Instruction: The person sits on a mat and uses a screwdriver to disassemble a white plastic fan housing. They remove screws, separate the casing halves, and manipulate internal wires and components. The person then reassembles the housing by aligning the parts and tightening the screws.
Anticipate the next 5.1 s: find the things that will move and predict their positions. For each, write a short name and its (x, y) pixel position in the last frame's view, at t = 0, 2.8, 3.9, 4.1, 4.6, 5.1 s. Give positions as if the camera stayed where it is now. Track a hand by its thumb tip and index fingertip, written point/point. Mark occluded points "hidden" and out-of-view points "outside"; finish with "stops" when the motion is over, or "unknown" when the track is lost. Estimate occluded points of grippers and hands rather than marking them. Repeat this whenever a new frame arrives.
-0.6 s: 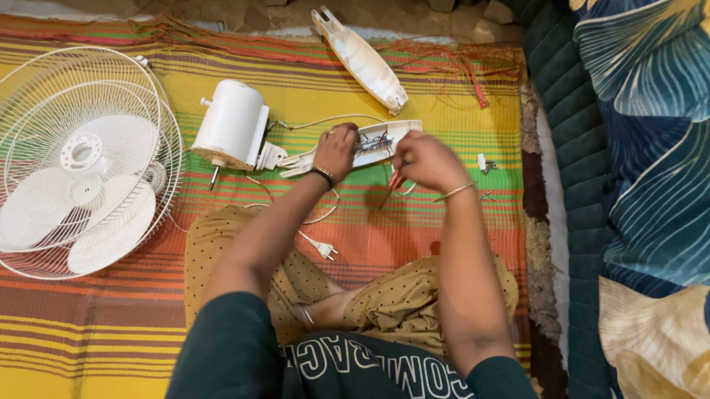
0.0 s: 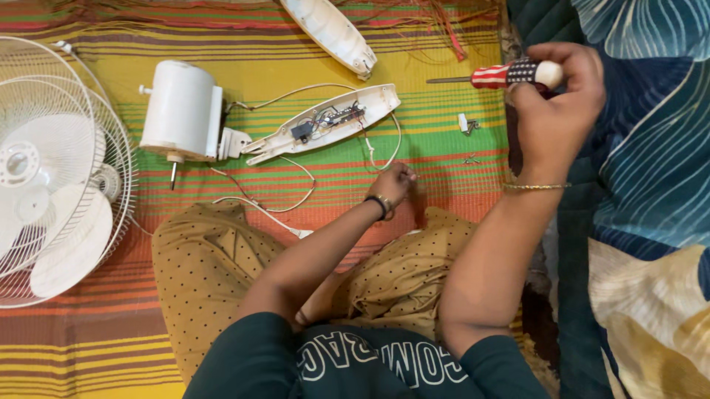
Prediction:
stars-and-stripes handled screwdriver: (499, 76) hidden (412, 147) (406, 147) (393, 145) (387, 157)
white fan housing half with switch and wiring: (327, 123) (327, 123) (327, 123) (327, 123) (326, 142) (335, 135)
left hand: (410, 176)/(412, 177) (369, 307)/(355, 291) (320, 190)/(313, 182) (320, 190)/(314, 183) (320, 185)/(313, 176) (311, 155)/(319, 164)

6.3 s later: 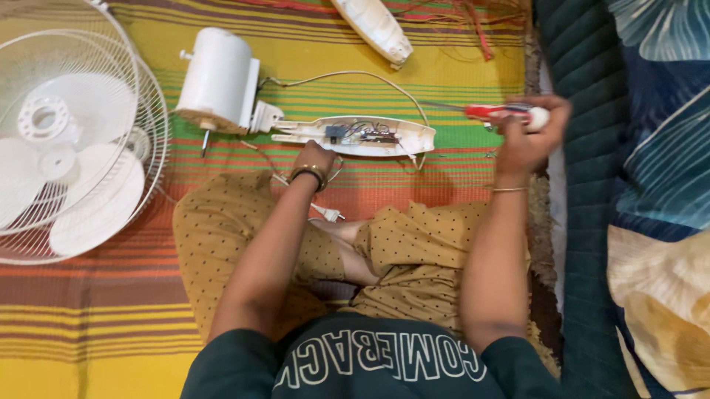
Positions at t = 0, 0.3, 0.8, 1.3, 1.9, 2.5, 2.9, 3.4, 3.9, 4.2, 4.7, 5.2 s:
stars-and-stripes handled screwdriver: (488, 113) (498, 142) (505, 130) (503, 121) (509, 124) (501, 117) (491, 127) (499, 132) (505, 126) (508, 125) (408, 138) (394, 133)
left hand: (330, 151)/(324, 148) (341, 161)/(336, 114) (338, 163)/(329, 123) (341, 169)/(326, 127) stops
right hand: (503, 113)/(526, 102) (515, 125)/(534, 119) (520, 117)/(540, 114) (513, 115)/(537, 112) (519, 119)/(537, 112) (502, 121)/(524, 109) (497, 126)/(516, 112) (516, 115)/(534, 118) (525, 111)/(543, 116) (529, 109)/(547, 115) (415, 134)/(429, 126) (397, 131)/(409, 123)

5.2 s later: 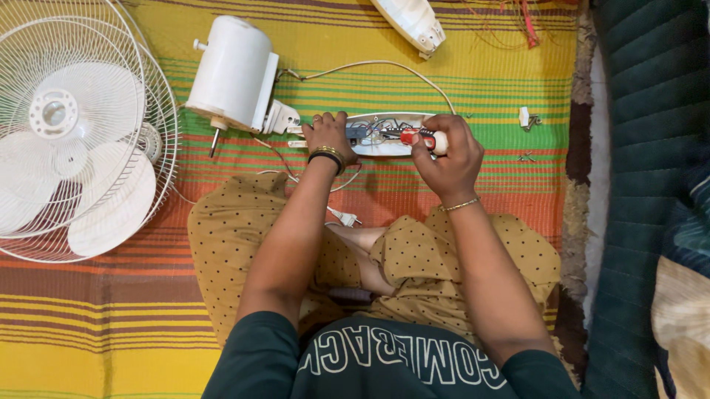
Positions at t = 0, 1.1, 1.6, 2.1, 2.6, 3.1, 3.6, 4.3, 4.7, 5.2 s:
stars-and-stripes handled screwdriver: (414, 136) (414, 132) (403, 124) (407, 135) (396, 139) (399, 145) (385, 158) (409, 150) (423, 148) (420, 116)
white fan housing half with switch and wiring: (374, 134) (374, 131) (378, 127) (386, 136) (386, 136) (386, 136) (386, 136) (386, 136) (402, 153) (391, 128)
left hand: (358, 161)/(342, 117) (358, 159)/(342, 115) (361, 151)/(344, 104) (434, 249)/(433, 225) (390, 191)/(388, 186) (449, 291)/(464, 264) (424, 255)/(426, 243) (398, 206)/(403, 200) (392, 150)/(394, 132) (420, 135)/(416, 119)
right hand: (417, 134)/(431, 126) (406, 125)/(431, 119) (388, 131)/(410, 110) (402, 143)/(402, 129) (386, 115)/(412, 94) (397, 132)/(397, 131) (357, 145)/(375, 125) (399, 121)/(403, 109) (415, 129)/(422, 117) (413, 110)/(441, 91)

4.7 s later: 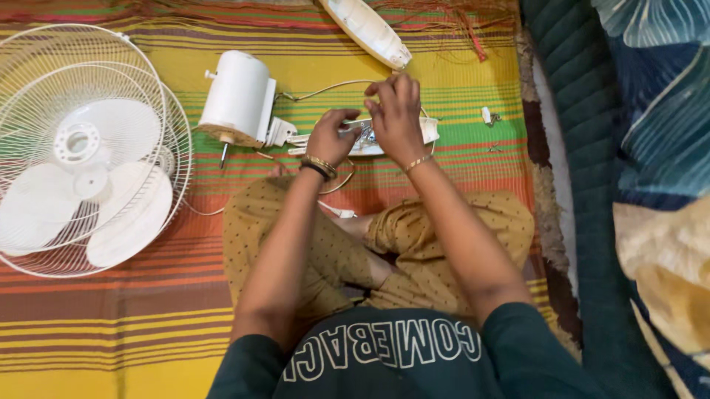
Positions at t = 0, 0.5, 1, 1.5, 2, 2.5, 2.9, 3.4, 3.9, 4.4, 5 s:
stars-and-stripes handled screwdriver: (377, 116) (375, 100) (372, 110) (378, 113) (377, 111) (376, 123) (374, 138) (369, 111) (375, 110) (375, 101) (372, 110)
white fan housing half with switch and wiring: (366, 137) (352, 106) stops
left hand: (357, 134)/(358, 120) (379, 120)/(374, 108) (377, 130)/(371, 105) (380, 138)/(377, 127) (376, 137)/(378, 119) (377, 148)/(381, 127) (369, 149)/(375, 129) (375, 131)/(367, 108) (377, 131)/(376, 115) (371, 121)/(367, 106) (376, 129)/(367, 114)
right hand: (368, 102)/(372, 91) (366, 91)/(386, 74) (374, 107)/(366, 94) (369, 91)/(374, 100) (370, 87)/(373, 99) (365, 104)/(367, 111) (367, 138)/(370, 142) (366, 104)/(363, 89) (360, 97)/(369, 80) (365, 99)/(375, 70) (356, 107)/(367, 73)

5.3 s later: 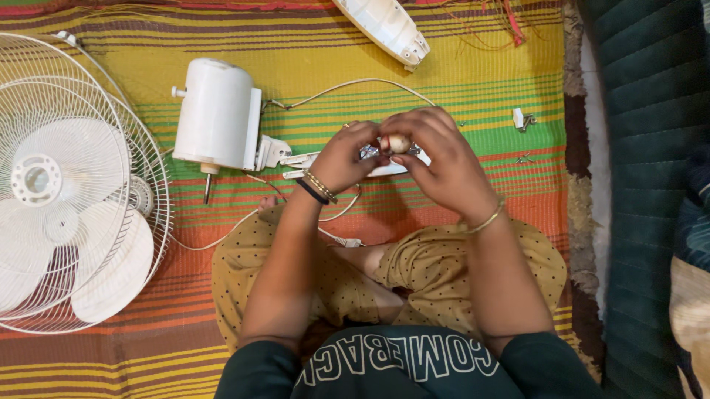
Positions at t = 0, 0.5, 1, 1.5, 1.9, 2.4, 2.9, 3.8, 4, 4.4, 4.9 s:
stars-and-stripes handled screwdriver: (392, 144) (395, 139) (388, 142) (402, 135) (408, 140) (394, 138) (394, 131) (402, 128) (435, 114) (496, 100) (480, 104)
left hand: (386, 161)/(383, 137) (395, 152)/(385, 124) (396, 158)/(384, 129) (397, 152)/(386, 131) (396, 157)/(394, 134) (391, 155)/(387, 125) (387, 152)/(385, 126) (358, 149)/(358, 137) (365, 161)/(368, 148) (365, 156)/(364, 152) (374, 158)/(363, 153)
right hand: (397, 158)/(389, 130) (395, 153)/(387, 124) (387, 160)/(388, 125) (391, 141)/(392, 114) (388, 147)/(392, 107) (374, 148)/(400, 108) (380, 150)/(396, 105) (390, 141)/(410, 91) (429, 124)/(470, 73) (495, 106)/(555, 69) (479, 109)/(529, 69)

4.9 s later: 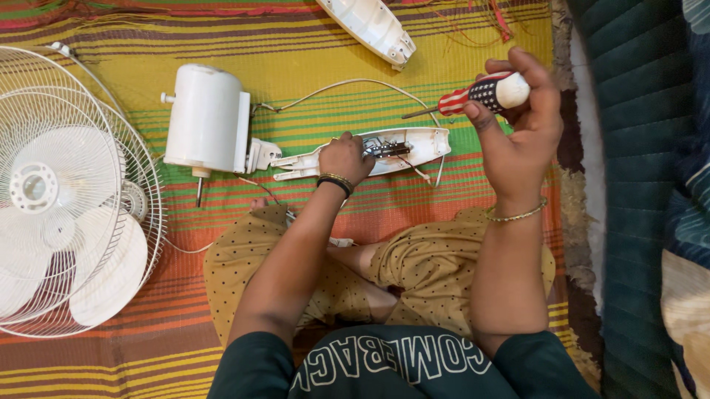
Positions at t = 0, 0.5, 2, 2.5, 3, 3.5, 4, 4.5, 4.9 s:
stars-and-stripes handled screwdriver: (466, 100) (475, 99) (474, 119) (482, 126) (491, 134) (502, 143) (493, 151) (483, 150) (480, 150)
left hand: (369, 158)/(357, 153) (366, 140)/(358, 145) (399, 157)/(401, 144) (390, 174)/(392, 147) (387, 167)/(390, 146) (389, 164)/(393, 148) stops
right hand: (465, 105)/(513, 63) (484, 100)/(530, 65) (465, 121)/(467, 118) (462, 127)/(464, 127) (457, 131)/(463, 128) (534, 93)/(526, 103) (538, 139)/(509, 146) (526, 133)/(495, 142) (520, 132)/(490, 142)

